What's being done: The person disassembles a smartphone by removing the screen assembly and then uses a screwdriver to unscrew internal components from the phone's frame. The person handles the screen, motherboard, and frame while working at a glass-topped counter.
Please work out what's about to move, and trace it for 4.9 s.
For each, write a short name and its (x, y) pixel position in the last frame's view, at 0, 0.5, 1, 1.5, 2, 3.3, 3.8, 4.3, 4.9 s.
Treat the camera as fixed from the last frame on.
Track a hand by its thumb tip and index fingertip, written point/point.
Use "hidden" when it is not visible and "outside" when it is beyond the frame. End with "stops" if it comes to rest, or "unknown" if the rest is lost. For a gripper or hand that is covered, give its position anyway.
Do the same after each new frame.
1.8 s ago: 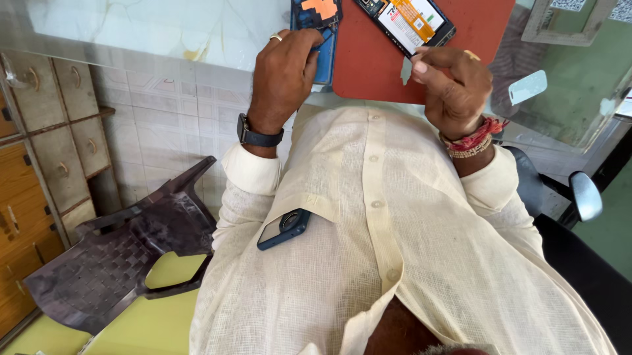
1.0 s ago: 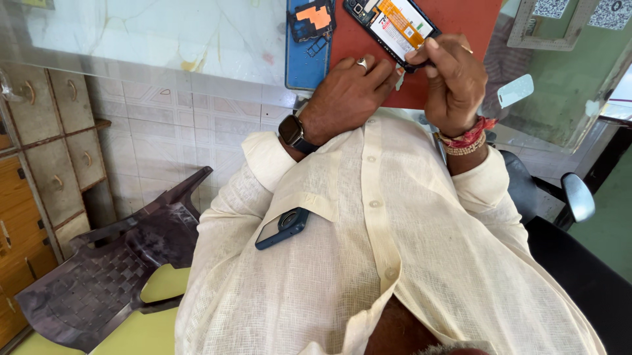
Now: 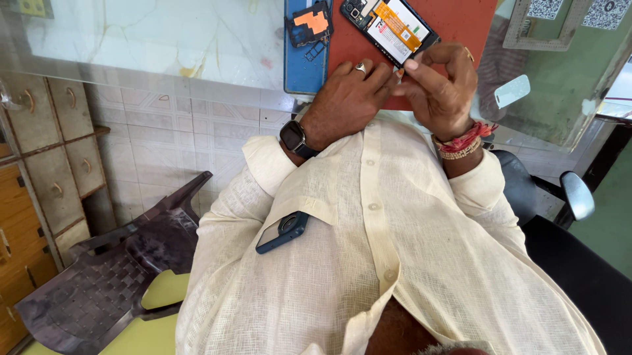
opened smartphone frame with battery: (389, 25) (389, 25) (389, 25) (389, 25) (389, 25) (457, 17) (391, 86) (395, 74) (396, 73)
black and purple screwdriver: (430, 63) (437, 59) (467, 60) (468, 53) (374, 60) (265, 46) stops
small black speaker cover: hidden hidden (410, 62) (410, 62) (410, 62) (500, 53) (465, 77) (446, 32) (450, 28)
left hand: (382, 93)/(391, 73) (394, 82)/(391, 71) (401, 75)/(401, 69) (348, 61)/(350, 54) (297, 52)/(291, 44) (311, 14)/(280, 13) outside/(411, 40) (383, 43)/(412, 24) (389, 47)/(408, 16)
right hand: (397, 81)/(413, 60) (433, 61)/(470, 31) (459, 63)/(510, 33) (453, 61)/(517, 31) (360, 80)/(371, 71) (432, 55)/outside (403, 101)/(440, 17) (424, 48)/(436, 20) (426, 37)/(435, 24)

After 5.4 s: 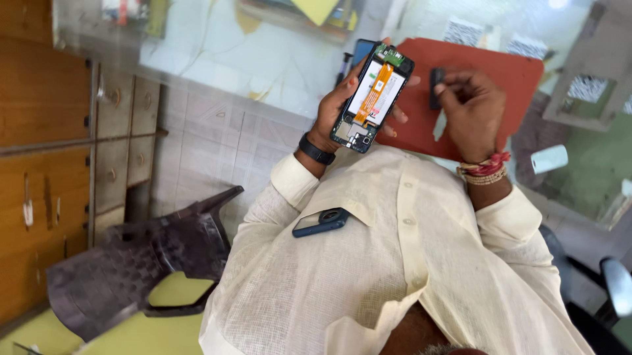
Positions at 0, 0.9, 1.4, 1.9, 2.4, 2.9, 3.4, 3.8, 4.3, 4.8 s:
opened smartphone frame with battery: (372, 98) (418, 114) (435, 101) (439, 63) (431, 76) (431, 76) (433, 78) (443, 85) (443, 87) (445, 91)
small black speaker cover: (436, 89) hidden hidden hidden hidden hidden hidden (383, 81) stops
left hand: (351, 76)/(385, 40) (381, 54)/(435, 105) (381, 52)/(425, 90) (381, 57)/(451, 49) (384, 59)/(446, 56) (386, 59)/(445, 55) (389, 61)/(449, 62) (409, 73)/(450, 86) (413, 72)/(450, 88) (418, 72)/(456, 91)
right hand: (440, 86)/(445, 81) (434, 139)/(465, 86) (435, 137)/(488, 94) (424, 122)/(470, 96) (446, 114)/(447, 112) (438, 118)/(440, 112) (443, 116)/(447, 113) (467, 81)/(475, 85) (483, 75)/(473, 76) (487, 73)/(476, 73)

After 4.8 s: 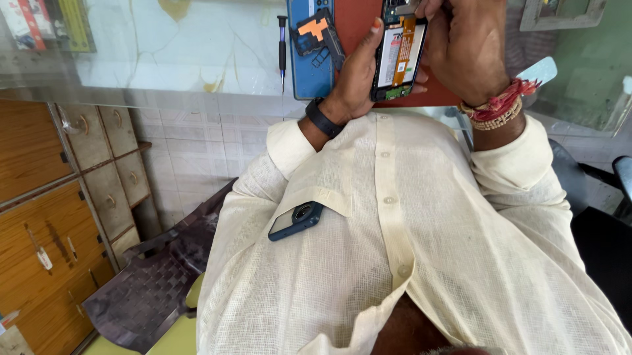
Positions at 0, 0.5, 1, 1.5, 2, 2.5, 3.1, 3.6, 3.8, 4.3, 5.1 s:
opened smartphone frame with battery: (400, 46) (398, 33) (383, 29) (390, 20) (410, 32) (402, 38) (402, 44) (414, 40) (409, 40) (405, 47) (375, 36)
green-backed screen assembly with orange ribbon cable: hidden hidden hidden (352, 48) (373, 58) (374, 61) (373, 74) (406, 72) (395, 73) (383, 74) (395, 81)
left hand: (372, 26)/(421, 35) (367, 20)/(416, 25) (361, 27)/outside (364, 16)/outside (365, 11)/outside (360, 5)/outside (370, 17)/(425, 2) (395, 30)/outside (394, 30)/(433, 1) (396, 32)/(430, 7) (349, 28)/outside
right hand: (448, 9)/(433, 13) (426, 28)/(436, 18) (394, 94)/(409, 49) (412, 73)/(409, 40) (449, 57)/(421, 42) (432, 59)/(413, 47) (421, 60)/(422, 55) (444, 20)/(441, 18) (424, 27)/(424, 20) (421, 34)/(426, 29) (418, 86)/outside

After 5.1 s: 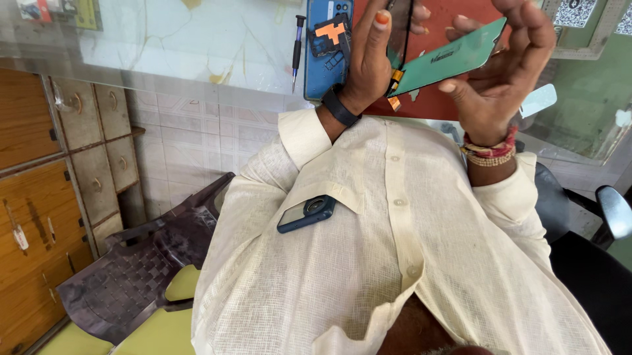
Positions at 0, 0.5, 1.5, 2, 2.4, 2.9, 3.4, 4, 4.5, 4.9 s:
opened smartphone frame with battery: (398, 35) (383, 27) (344, 22) (381, 39) (389, 30) (343, 20) (274, 29) (328, 3) (436, 34) (444, 32)
black and purple screwdriver: (296, 52) (296, 52) (296, 52) (296, 52) (296, 52) (330, 30) (365, 7) outside (572, 17) (556, 53)
green-backed screen assembly with orange ribbon cable: (447, 59) (470, 61) (567, 32) outside (507, 1) stops
left hand: (375, 22)/outside (348, 13)/outside outside (370, 13)/outside (395, 6)/outside outside (251, 5)/outside outside (448, 0)/outside outside
right hand: (437, 86)/(528, 8) (438, 92)/(502, 12) (625, 17)/(586, 3) outside unknown

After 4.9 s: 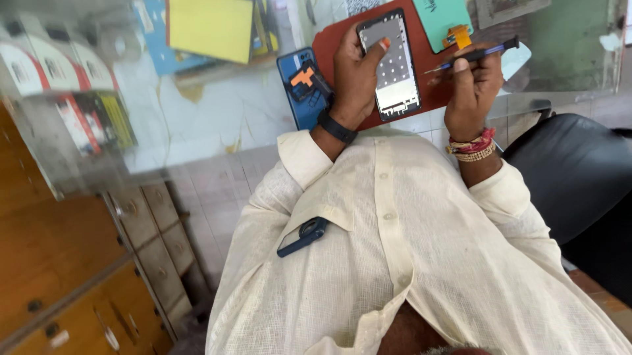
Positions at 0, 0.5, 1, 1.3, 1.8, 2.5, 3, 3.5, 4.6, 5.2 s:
opened smartphone frame with battery: (389, 66) (376, 79) (358, 81) (363, 79) (368, 82) (373, 84) stops
black and purple screwdriver: (474, 55) (410, 68) (393, 83) (412, 69) (371, 67) (365, 41) (366, 42) (366, 44) (360, 56) (374, 53)
left hand: (384, 43)/(381, 28) (355, 48)/(356, 37) (344, 62)/(340, 48) (353, 61)/(350, 45) (357, 63)/(357, 49) (362, 63)/(365, 44) stops
right hand: (463, 60)/(462, 54) (407, 88)/(394, 76) (398, 92)/(392, 90) (413, 80)/(416, 75) (365, 67)/(371, 56) (358, 56)/(363, 48) (358, 57)/(363, 49) (358, 56)/(363, 48) (358, 60)/(364, 52) (371, 54)/(377, 48)

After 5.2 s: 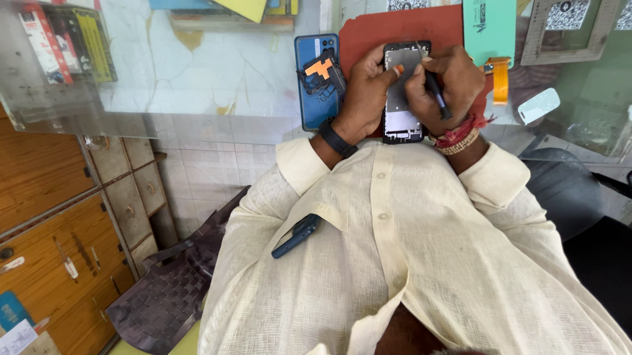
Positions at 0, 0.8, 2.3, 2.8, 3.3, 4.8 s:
black and purple screwdriver: (434, 89) (410, 67) (417, 84) (418, 85) (425, 84) (428, 78)
right hand: (416, 67)/(426, 63) (411, 56)/(405, 47) (397, 74)/(408, 67) (398, 75)/(409, 67) (402, 69)/(414, 63) (411, 64)/(420, 61)

